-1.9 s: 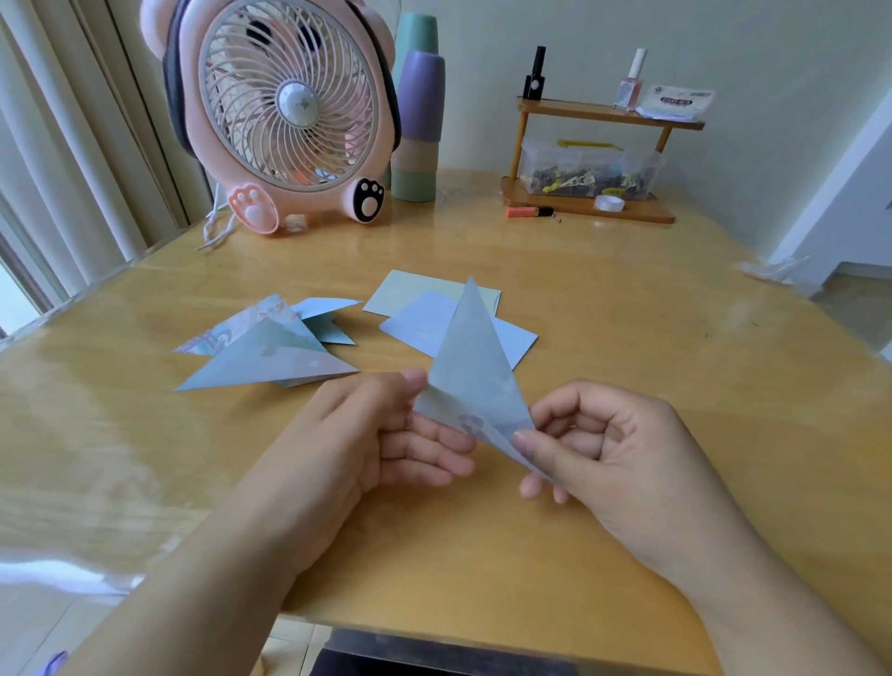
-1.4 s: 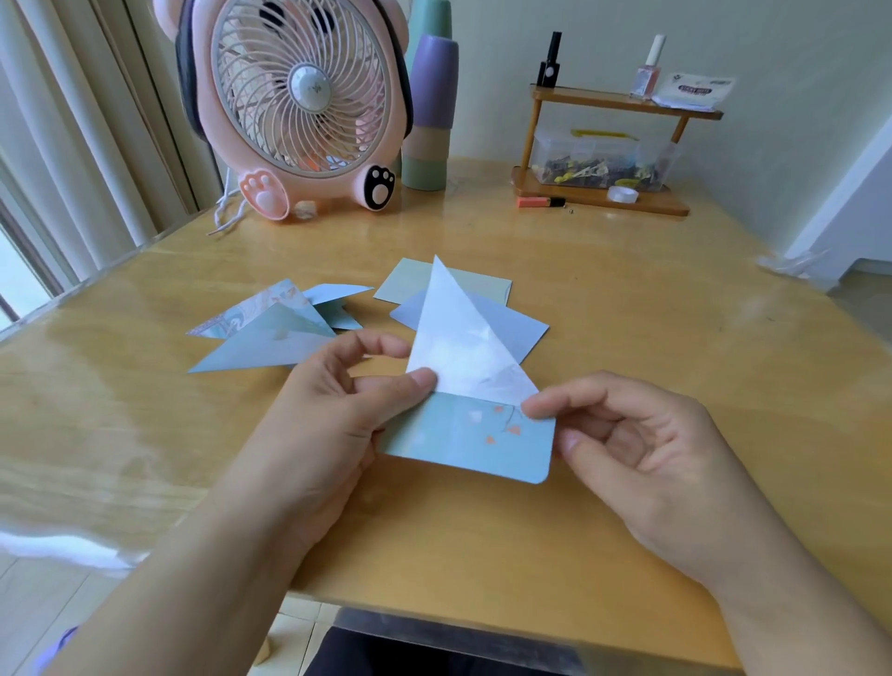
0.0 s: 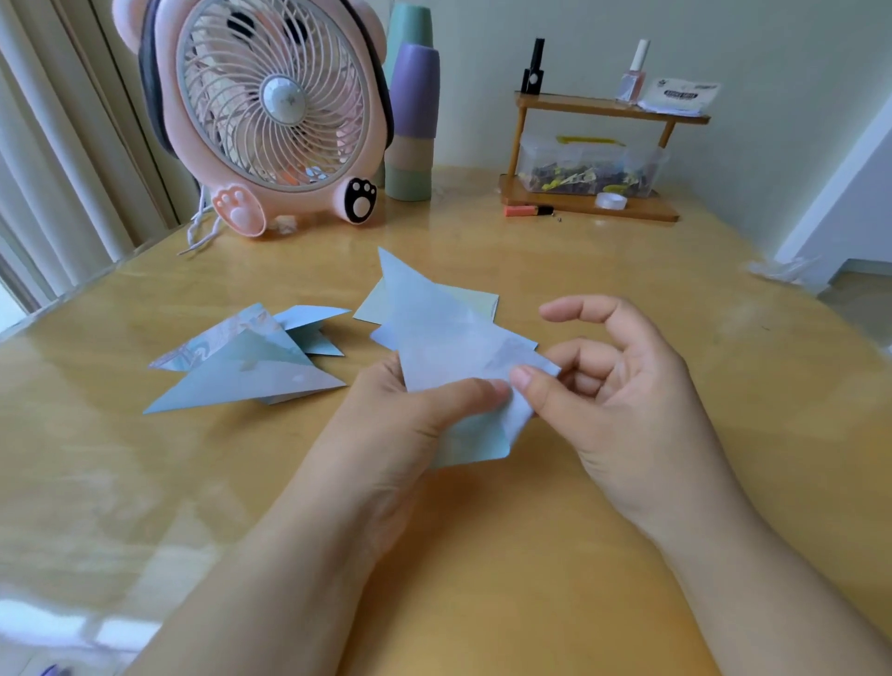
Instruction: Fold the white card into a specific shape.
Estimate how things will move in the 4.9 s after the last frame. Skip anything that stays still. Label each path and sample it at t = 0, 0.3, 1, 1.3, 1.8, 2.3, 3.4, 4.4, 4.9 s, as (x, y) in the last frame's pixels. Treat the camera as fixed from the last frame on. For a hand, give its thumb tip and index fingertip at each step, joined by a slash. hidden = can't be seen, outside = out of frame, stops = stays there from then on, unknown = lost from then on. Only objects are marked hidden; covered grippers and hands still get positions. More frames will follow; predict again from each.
left hand: (507, 390)/(516, 353) (488, 378)/(502, 363) (505, 385)/(532, 354) (518, 394)/(539, 354) (515, 393)/(523, 346) (513, 380)/(544, 352) (514, 390)/(529, 343) (531, 386)/(542, 351) (516, 395)/(534, 348)
right hand: (504, 372)/(536, 319) (515, 383)/(538, 319) (508, 377)/(525, 403) (527, 373)/(531, 398) (550, 364)/(569, 389) (531, 380)/(533, 403) (551, 365)/(561, 398) (534, 374)/(536, 405) (549, 366)/(546, 392)

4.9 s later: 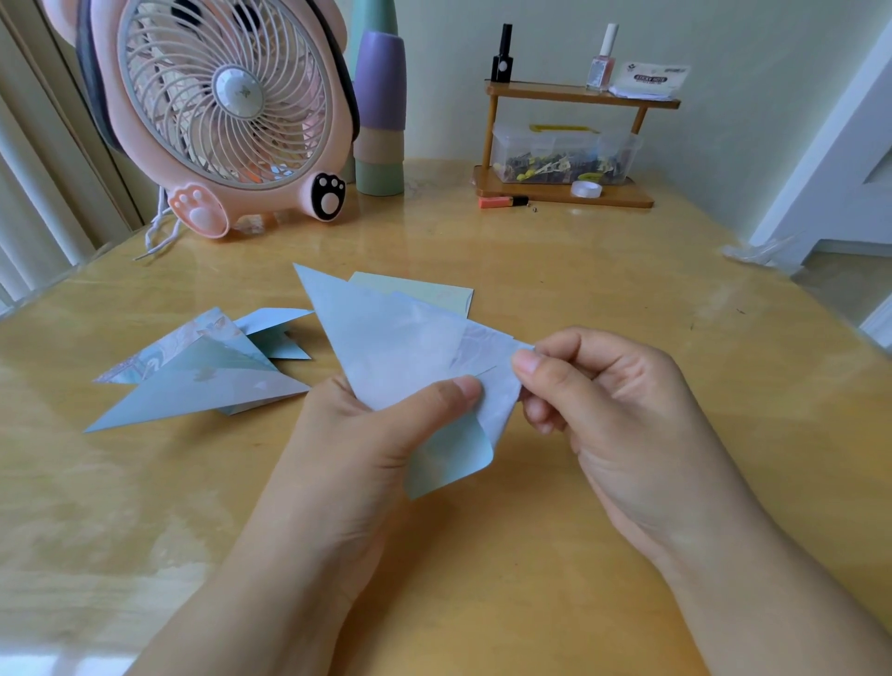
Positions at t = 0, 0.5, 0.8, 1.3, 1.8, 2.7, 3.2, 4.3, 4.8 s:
white and pale teal folded card: (421, 369) (421, 369) (421, 370) (420, 370) (417, 422) (415, 530) (410, 502) (400, 535) (410, 512)
left hand: (479, 393)/(497, 342) (482, 393)/(504, 348) (492, 396)/(500, 362) (492, 395)/(500, 356) (478, 486)/(477, 444) (428, 482)/(381, 436) (461, 560)/(436, 574) (322, 635)/(407, 549) (395, 490)/(336, 529)
right hand: (514, 361)/(511, 388) (506, 376)/(502, 403) (495, 377)/(505, 415) (497, 377)/(506, 417) (480, 466)/(519, 501) (456, 565)/(487, 612) (454, 576)/(477, 590) (448, 597)/(476, 594) (468, 532)/(500, 571)

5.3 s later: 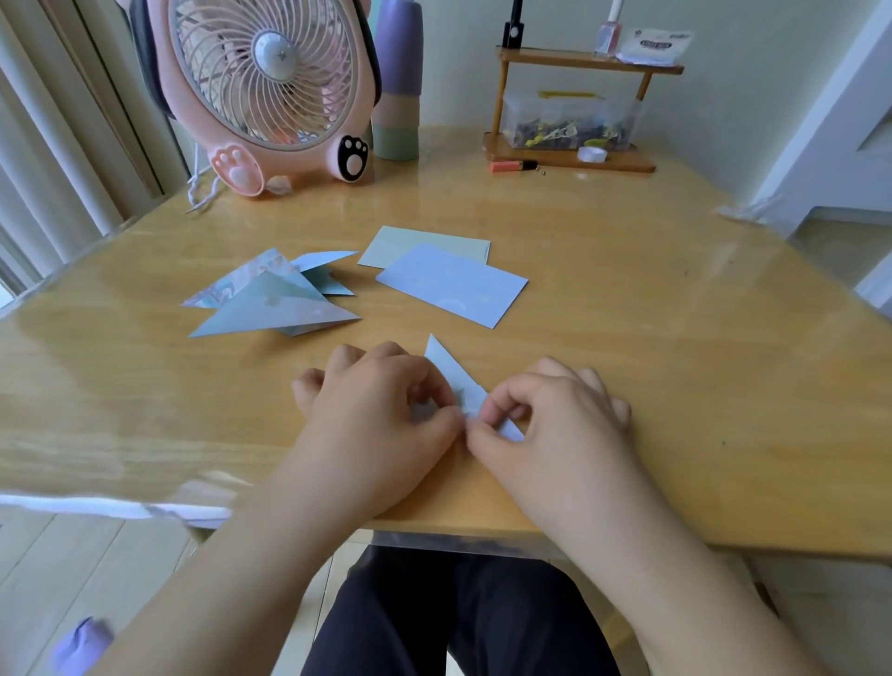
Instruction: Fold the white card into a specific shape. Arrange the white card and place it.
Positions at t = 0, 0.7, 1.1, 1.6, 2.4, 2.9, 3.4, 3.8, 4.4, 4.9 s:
white and pale teal folded card: (453, 383) (460, 404) (469, 406) (490, 366) (449, 419) (444, 420) (275, 299) (294, 290) (285, 259) (285, 259)
blue card with orange leaf pattern: (453, 284) (453, 284) (453, 284) (453, 284) (453, 284) (453, 284) (453, 284) (418, 269) (469, 242) (495, 272)
left hand: (451, 390)/(448, 409) (418, 384)/(405, 398) (417, 390)/(499, 328) (443, 361)/(455, 369) (408, 407)/(407, 429) (372, 411)/(371, 414) (255, 317)/(241, 280) (275, 285)/(301, 274) (330, 325)/(353, 268) (445, 279)/(447, 281)
right hand: (464, 409)/(479, 430) (522, 424)/(543, 447) (481, 414)/(513, 419) (522, 376)/(512, 362) (485, 416)/(505, 440) (484, 412)/(509, 407) (342, 301)/(341, 296) (380, 270)/(398, 239) (473, 285)/(491, 251) (515, 267)/(519, 255)

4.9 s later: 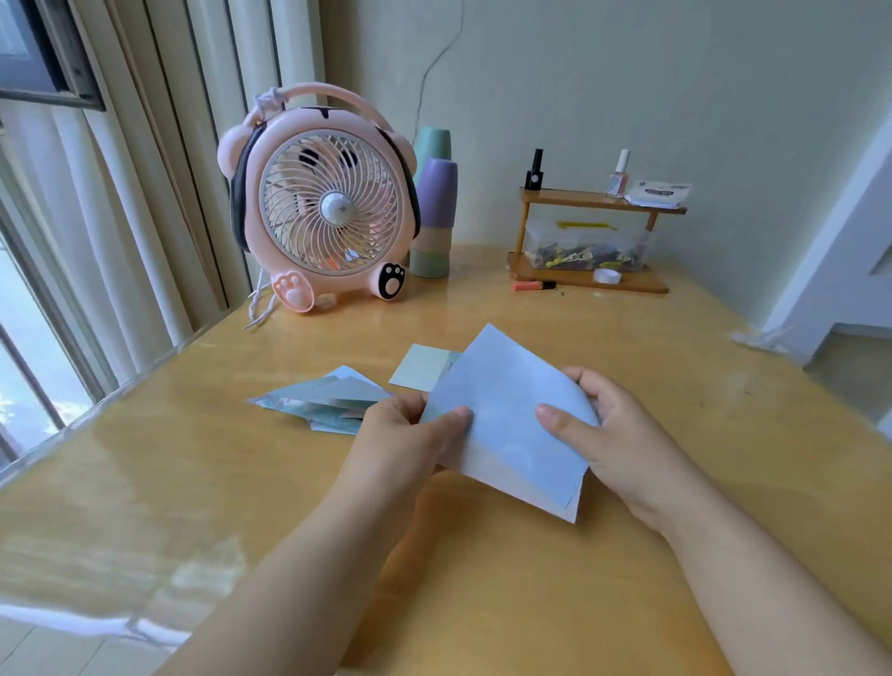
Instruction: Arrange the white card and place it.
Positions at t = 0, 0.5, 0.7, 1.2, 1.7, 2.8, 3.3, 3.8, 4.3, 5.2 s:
blue card with orange leaf pattern: (513, 407) (567, 389) (539, 431) (518, 500) (482, 352) (493, 475) (493, 470) (499, 464) (499, 467) (491, 461)
teal and white patterned card: (510, 477) (539, 474) stops
left hand: (467, 414)/(468, 413) (449, 406)/(428, 329) (501, 450)/(525, 362) (470, 497)/(471, 452) (511, 412)/(501, 386) (498, 446)/(503, 414) (503, 442)/(502, 411) (509, 447)/(508, 417) (520, 449)/(510, 417) (506, 442)/(501, 410)
right hand: (531, 408)/(534, 395) (606, 388)/(599, 391) (565, 419)/(566, 416) (575, 529)/(554, 495) (552, 385)/(539, 384) (528, 428)/(549, 361) (557, 403)/(540, 410) (562, 392)/(558, 402) (580, 388)/(559, 399) (550, 406)/(544, 425)

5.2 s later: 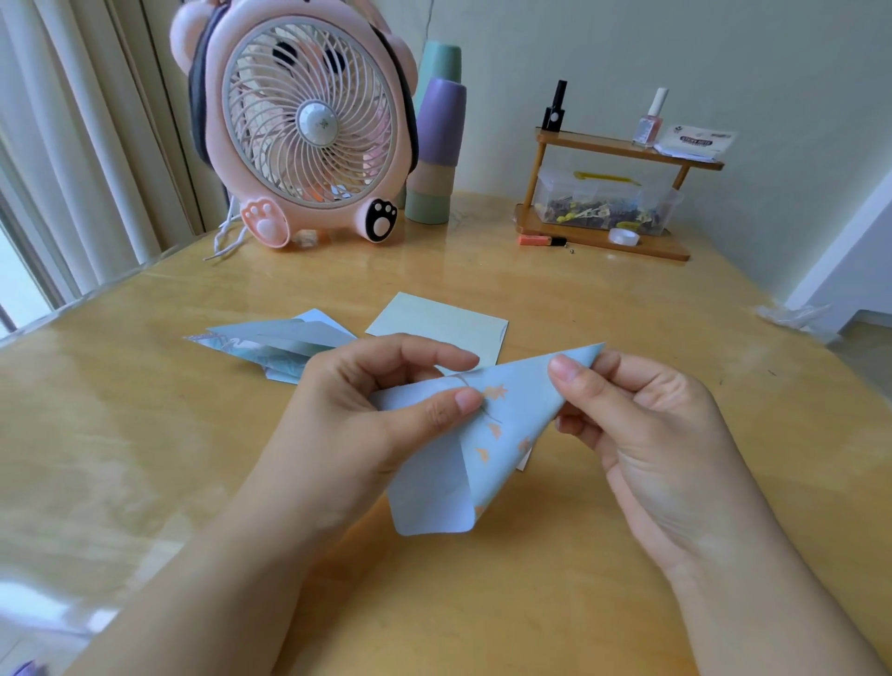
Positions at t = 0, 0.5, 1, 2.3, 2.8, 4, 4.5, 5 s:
blue card with orange leaf pattern: (471, 432) (472, 437) (466, 441) (468, 446) (436, 542) (445, 562) stops
left hand: (493, 409)/(490, 368) (487, 410)/(493, 378) (507, 414)/(493, 375) (470, 398)/(484, 381) (397, 481)/(417, 477) (375, 554)/(399, 557) (379, 550)/(400, 555) (380, 546)/(396, 554)
right hand: (554, 368)/(544, 392) (551, 364)/(564, 368) (569, 350)/(557, 369) (532, 394)/(515, 397) (439, 440)/(459, 451) (455, 489)/(449, 492) (450, 440)/(449, 451) (462, 506)/(466, 508)

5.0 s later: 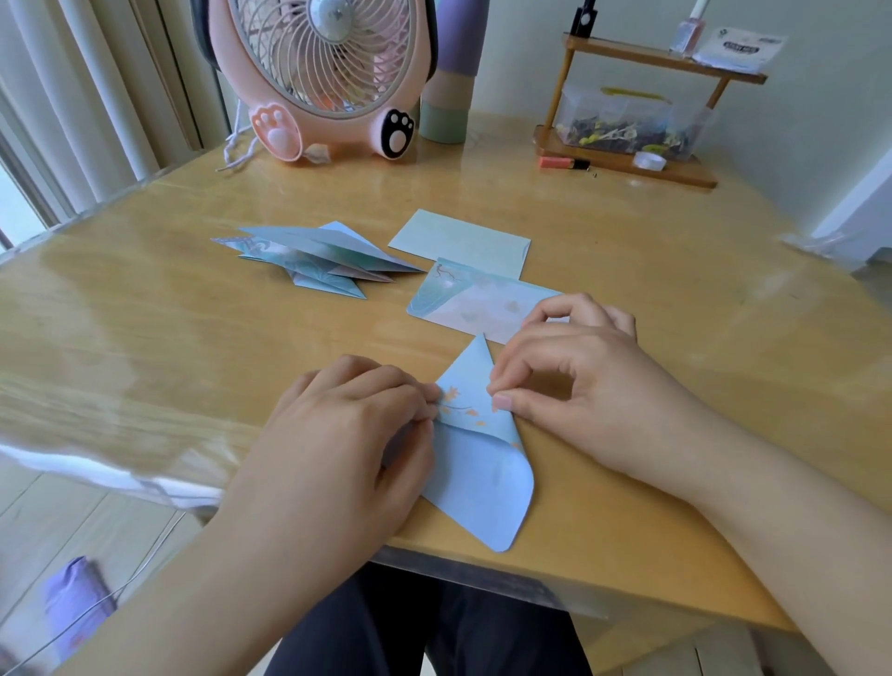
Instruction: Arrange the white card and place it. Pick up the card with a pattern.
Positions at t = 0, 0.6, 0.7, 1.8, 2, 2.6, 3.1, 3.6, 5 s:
blue card with orange leaf pattern: (478, 443) (477, 444) (477, 445) (477, 442) (476, 443) (469, 465) (474, 444) (491, 207) (478, 260)
left hand: (421, 423)/(433, 435) (421, 425)/(432, 440) (421, 424)/(432, 439) (419, 426)/(431, 435) (421, 423)/(433, 435) (469, 605)/(455, 468) (409, 460)/(444, 461) (527, 278)/(549, 230) (494, 252)/(509, 256)
right hand: (493, 396)/(497, 400) (516, 472)/(518, 461) (507, 439)/(514, 441) (513, 424)/(524, 436) (519, 482)/(533, 488) (487, 631)/(465, 484) (517, 490)/(509, 499) (564, 272)/(542, 254) (524, 296)/(524, 299)

